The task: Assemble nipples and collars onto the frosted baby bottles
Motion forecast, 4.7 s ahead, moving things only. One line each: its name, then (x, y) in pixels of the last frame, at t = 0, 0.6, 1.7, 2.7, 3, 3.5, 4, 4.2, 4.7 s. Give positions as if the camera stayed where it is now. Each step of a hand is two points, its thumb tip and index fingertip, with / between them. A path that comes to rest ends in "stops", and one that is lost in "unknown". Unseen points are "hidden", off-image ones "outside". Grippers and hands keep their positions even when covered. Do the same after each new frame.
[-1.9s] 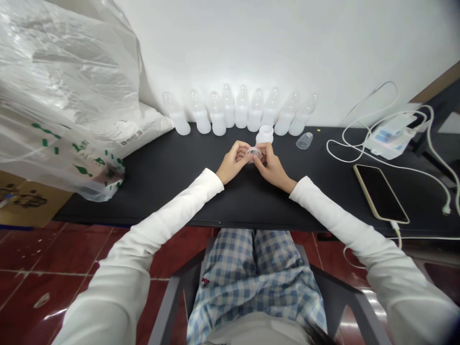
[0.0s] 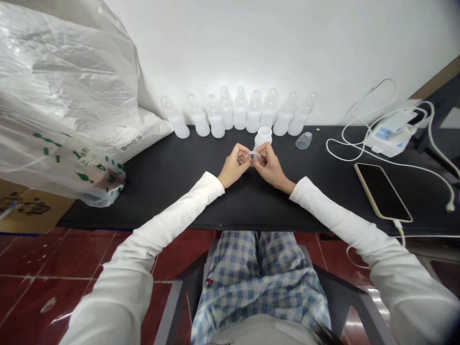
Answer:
clear nipple with collar: (253, 156) (252, 157) (252, 158) (252, 159) (252, 158) (253, 159) (253, 157) (253, 151) (289, 134)
left hand: (256, 158)/(247, 155) (257, 157)/(245, 155) (254, 157)/(248, 155) (255, 159)/(250, 156) (252, 157)/(248, 155) (251, 158)/(249, 154) (250, 154)/(250, 150) (248, 150)/(245, 141) (259, 151)/(256, 137)
right hand: (250, 158)/(256, 156) (249, 156)/(253, 156) (252, 155)/(257, 158) (248, 161)/(256, 156) (251, 160)/(253, 155) (253, 157)/(255, 156) (254, 155)/(251, 150) (257, 150)/(254, 143) (280, 130)/(278, 127)

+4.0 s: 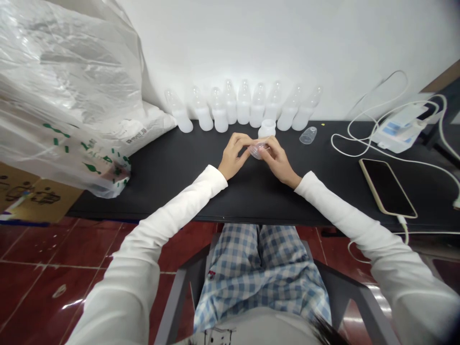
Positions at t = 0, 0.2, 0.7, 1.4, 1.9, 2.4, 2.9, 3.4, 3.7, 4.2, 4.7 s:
frosted baby bottle body: (267, 129) (267, 129) (265, 132) (251, 145) (253, 142) (250, 145) (247, 147) (254, 146) stops
clear nipple with collar: (257, 150) (257, 145) (294, 127) (273, 142) (273, 139) (271, 144) (268, 147) (274, 142) stops
left hand: (254, 148)/(254, 144) (252, 143)/(249, 135) (262, 146)/(260, 131) (257, 147)/(251, 139) (256, 133)/(248, 137) (256, 143)/(249, 138) (249, 126)/(246, 143) (260, 145)/(252, 141) (258, 150)/(253, 138) (257, 152)/(254, 138) (259, 153)/(257, 135)
right hand: (258, 148)/(254, 143) (261, 143)/(259, 137) (285, 123)/(283, 121) (275, 147)/(274, 136) (273, 143)/(270, 132) (270, 147)/(266, 136) (267, 152)/(267, 141) (275, 137)/(268, 139) (276, 138)/(271, 143) (266, 150)/(265, 135) (268, 149)/(265, 136)

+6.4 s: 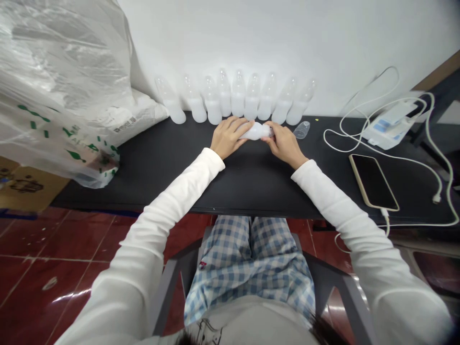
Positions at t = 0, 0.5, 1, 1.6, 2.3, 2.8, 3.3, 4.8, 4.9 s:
frosted baby bottle body: (251, 131) (251, 133) (248, 132) (245, 131) (250, 140) (255, 144) (259, 144) (257, 128) (261, 133)
clear nipple with collar: (268, 131) (267, 132) (265, 130) (260, 130) (267, 141) (272, 143) (275, 144) (274, 118) (279, 123)
clear plastic bottle cap: (302, 129) (302, 129) (301, 129) (273, 130) (272, 141) (275, 143) hidden (278, 115) (284, 120)
left hand: (250, 137)/(252, 122) (251, 140)/(252, 124) (250, 141)/(245, 123) (246, 140)/(243, 123) (252, 149)/(252, 131) (258, 154)/(259, 136) (257, 150)/(262, 134) (256, 141)/(250, 119) (257, 144)/(251, 122)
right hand: (260, 137)/(261, 126) (264, 133)/(262, 130) (292, 124)/(298, 122) (278, 123)/(277, 124) (273, 126)/(267, 134) (279, 123)/(273, 137) unknown

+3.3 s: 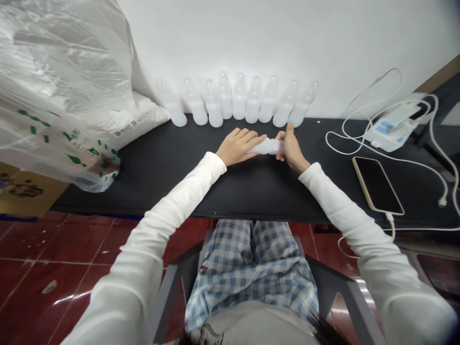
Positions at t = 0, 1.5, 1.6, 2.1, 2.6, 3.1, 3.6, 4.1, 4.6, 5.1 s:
frosted baby bottle body: (260, 147) (259, 131) (263, 135) (301, 120) (315, 118) (313, 114) stops
clear nipple with collar: (277, 147) (276, 121) (281, 126) (313, 100) (328, 104) (324, 97) stops
clear plastic bottle cap: hidden (280, 118) (286, 123) (316, 94) (331, 100) (327, 93) stops
left hand: (259, 153)/(264, 136) (257, 143)/(251, 121) (259, 146)/(253, 124) (256, 154)/(257, 137) (256, 154)/(257, 143) (256, 155)/(257, 145) (250, 147)/(247, 140) stops

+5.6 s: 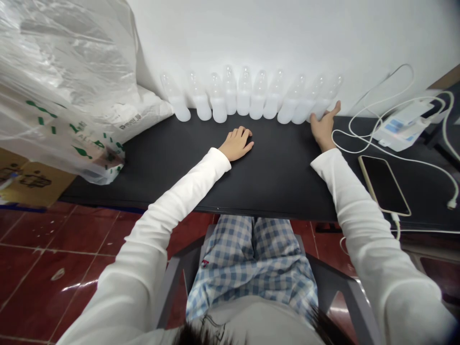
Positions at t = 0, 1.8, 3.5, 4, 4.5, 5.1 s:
frosted baby bottle body: (322, 105) (253, 126) hidden (243, 121) (239, 120) (246, 120)
clear nipple with collar: (334, 89) (277, 126) hidden (262, 121) (260, 120) (266, 121)
clear plastic bottle cap: (336, 84) (282, 126) (272, 129) (275, 130) (281, 124) (265, 125)
right hand: (310, 115)/(319, 100) (274, 115)/(268, 129) (262, 139)/(262, 121) (266, 136)/(264, 123) (270, 134)/(272, 117) (275, 127)/(276, 113)

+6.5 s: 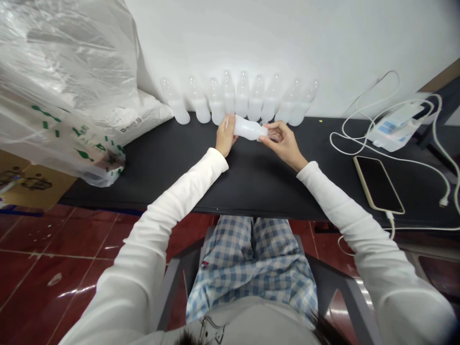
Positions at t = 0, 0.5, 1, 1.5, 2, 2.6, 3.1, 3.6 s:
frosted baby bottle body: (248, 129) (247, 133) (247, 131) (238, 124) (258, 115) (315, 111) stops
clear nipple with collar: (267, 133) (265, 136) (267, 135) (271, 133) (258, 141) (258, 143) (255, 144) (251, 137)
left hand: (233, 109)/(238, 124) (232, 108)/(237, 131) (231, 110)/(237, 130) (221, 108)/(232, 127) (255, 126)/(246, 119) (258, 150)/(265, 132) (258, 151)/(259, 133) (255, 144)/(256, 131)
right hand: (260, 139)/(263, 129) (257, 143)/(258, 126) (260, 143)/(259, 128) (263, 139)/(265, 125) (266, 133)/(266, 120) (308, 112)/(319, 108) (307, 118)/(319, 113) (291, 119)/(282, 122)

